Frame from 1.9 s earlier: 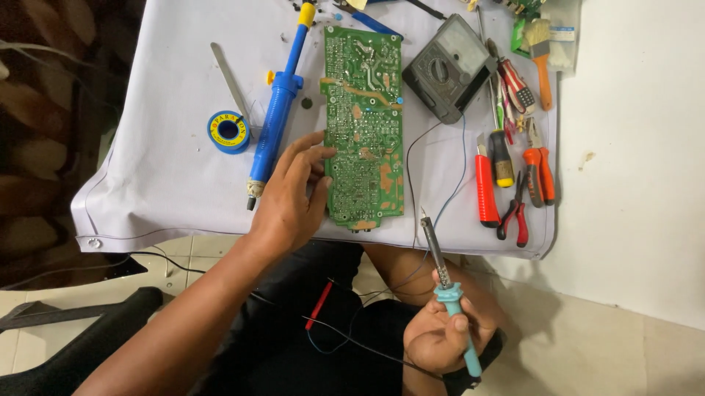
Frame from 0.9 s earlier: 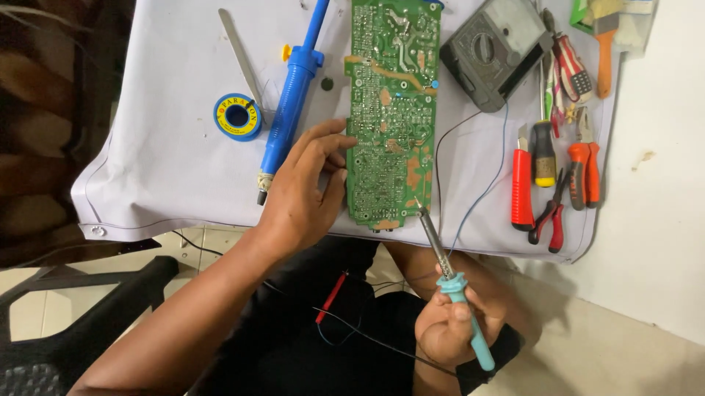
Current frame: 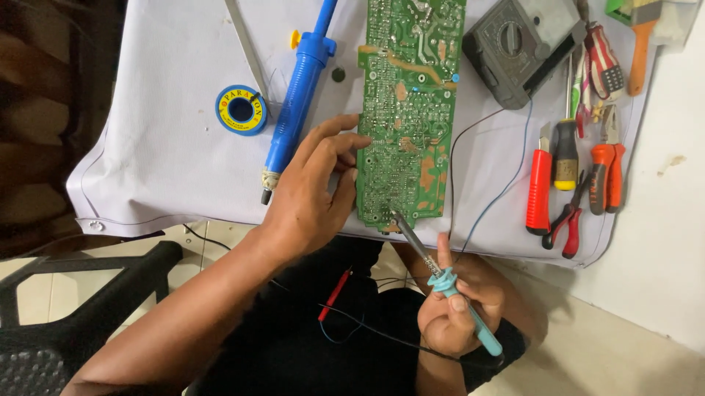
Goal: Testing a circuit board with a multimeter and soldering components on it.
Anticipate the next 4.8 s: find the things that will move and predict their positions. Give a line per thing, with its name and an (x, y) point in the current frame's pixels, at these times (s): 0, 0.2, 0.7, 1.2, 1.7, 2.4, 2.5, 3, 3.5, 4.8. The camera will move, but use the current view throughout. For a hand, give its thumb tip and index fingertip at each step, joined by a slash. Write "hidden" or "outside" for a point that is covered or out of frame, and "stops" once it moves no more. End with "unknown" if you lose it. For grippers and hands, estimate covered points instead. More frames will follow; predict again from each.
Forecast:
soldering iron with light blue handle: (444, 282) (444, 284) (452, 279) (452, 276) (453, 275) (450, 270) (447, 272) (445, 267) (449, 265) (443, 246)
left hand: (342, 171)/(366, 143) (343, 170)/(366, 144) (342, 169)/(366, 143) (342, 171)/(366, 143) (344, 172)/(368, 143) (355, 172)/(372, 149) stops
right hand: (458, 295)/(458, 288) (459, 297)/(458, 291) (467, 294)/(467, 288) (469, 291)/(467, 287) (471, 291)/(470, 285) (465, 288)/(465, 280) (464, 288)/(462, 280) (460, 286)/(458, 278) (461, 285)/(465, 273) (453, 269)/(456, 254)

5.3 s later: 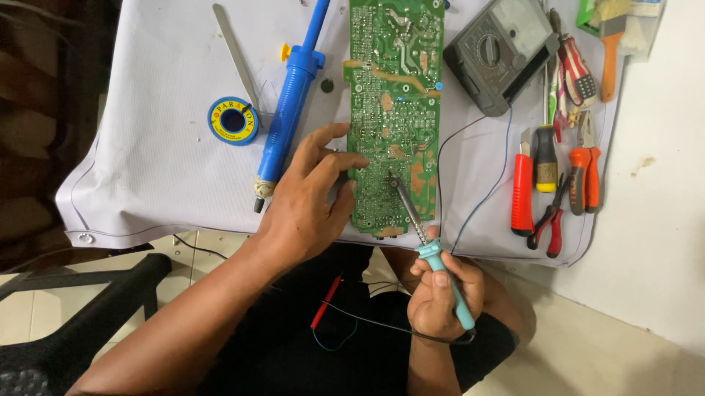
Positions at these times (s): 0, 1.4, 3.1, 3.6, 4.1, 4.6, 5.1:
soldering iron with light blue handle: (431, 252) (433, 252) (373, 353) (405, 316) (457, 272) (442, 253) (438, 249)
left hand: (345, 180)/(362, 161) (344, 180)/(362, 161) outside outside (335, 209)/(349, 195) (350, 179)/(358, 159) (350, 176)/(359, 158)
right hand: (442, 275)/(443, 260) (445, 275)/(446, 260) (389, 334)/(391, 355) (429, 302)/(405, 295) (469, 288)/(474, 279) (452, 268)/(458, 261) (448, 266)/(455, 258)

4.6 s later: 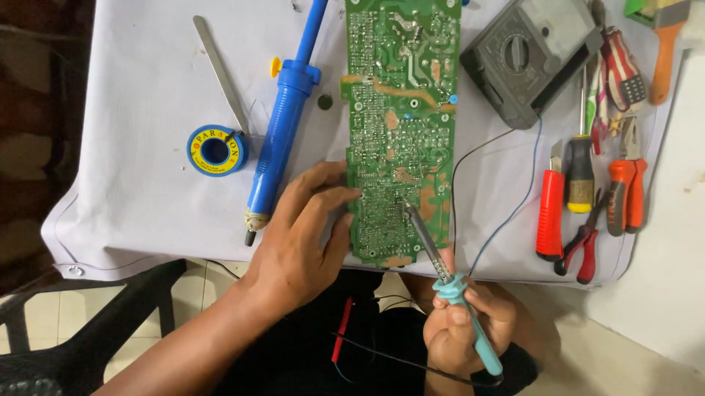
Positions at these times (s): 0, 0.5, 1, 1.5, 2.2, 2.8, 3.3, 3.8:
right hand: (461, 309)/(469, 299) (456, 305)/(464, 296) (457, 304)/(464, 297) (473, 306)/(479, 295) (471, 297)/(477, 288) stops

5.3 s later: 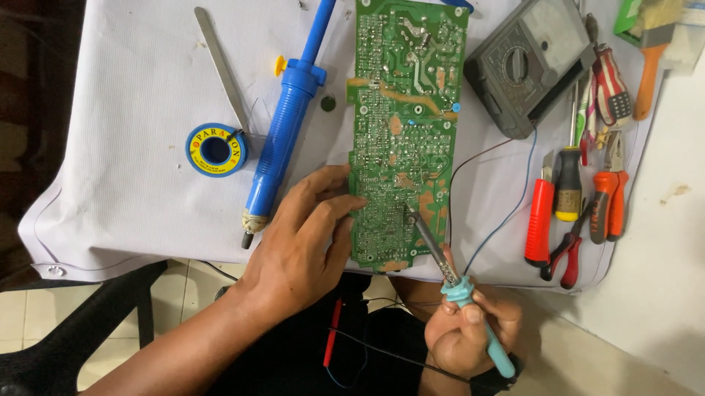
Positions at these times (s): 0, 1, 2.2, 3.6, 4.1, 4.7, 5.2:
soldering iron with light blue handle: (458, 290) (454, 289) outside (420, 367) (420, 376) (417, 381) (409, 377)
left hand: (344, 216)/(358, 197) (346, 216)/(359, 197) (188, 307)/(181, 318) outside outside (275, 353)/(319, 343) (268, 351)/(324, 343)
right hand: (474, 307)/(476, 299) (471, 304)/(472, 300) outside (445, 380)/outside (444, 395)/(440, 387) outside/(438, 394) outside/(433, 388)

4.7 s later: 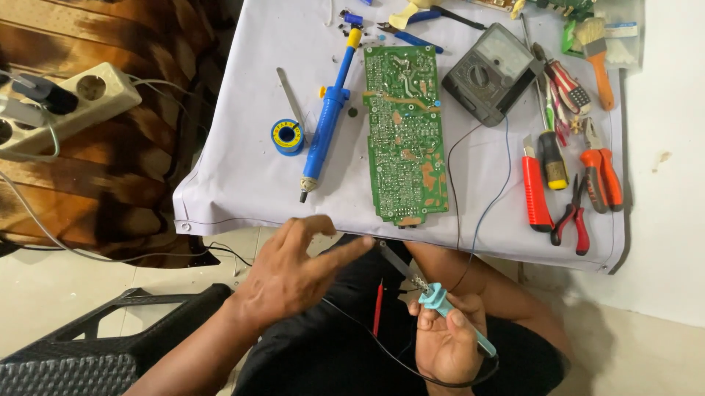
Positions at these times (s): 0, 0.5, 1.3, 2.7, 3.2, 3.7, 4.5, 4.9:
soldering iron with light blue handle: (433, 297) (427, 297) (417, 293) (446, 296) hidden hidden (482, 253) (478, 246)
long green circuit board: (405, 134) (405, 134) (405, 134) (405, 134) (428, 98) (409, 161) (400, 165) (395, 144)
left hand: (323, 249)/(350, 227) (319, 244)/(353, 224) (331, 217)/(316, 218) (358, 211)/(340, 213) (399, 171)/(400, 161) (371, 182)/(372, 162) (379, 196)/(379, 169) (378, 181)/(373, 153)
right hand: (455, 312)/(450, 304) (444, 319)/(448, 303) (420, 321)/(434, 307) (460, 322)/(466, 304) unknown

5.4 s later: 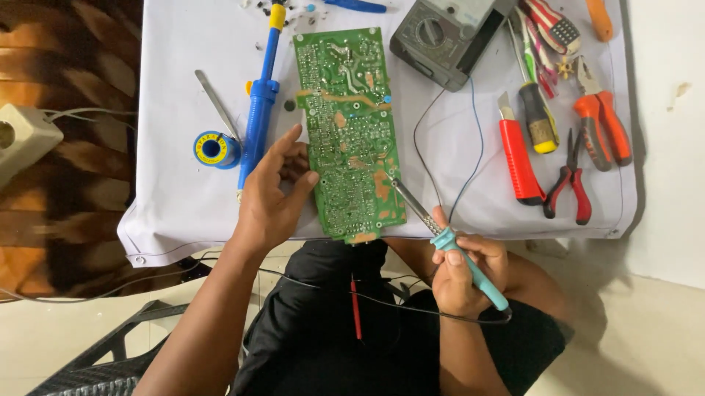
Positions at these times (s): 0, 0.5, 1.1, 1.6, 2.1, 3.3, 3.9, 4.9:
soldering iron with light blue handle: (445, 240) (433, 220) (429, 214) (428, 217) (428, 214) (426, 215) (425, 215) (418, 221)
long green circuit board: (349, 134) (346, 115) stops
left hand: (313, 175)/(295, 129) (321, 167)/(306, 123) (316, 162)/(307, 127) (318, 161)/(309, 128) (319, 162)/(311, 130) (319, 161)/(315, 133) stops
right hand: (451, 249)/(458, 243) (446, 229)/(447, 226) (441, 223)/(441, 217) (440, 228)/(440, 222) (440, 223)/(440, 219) (437, 223)/(437, 218) (435, 225)/(437, 219) (430, 231)/(428, 224)

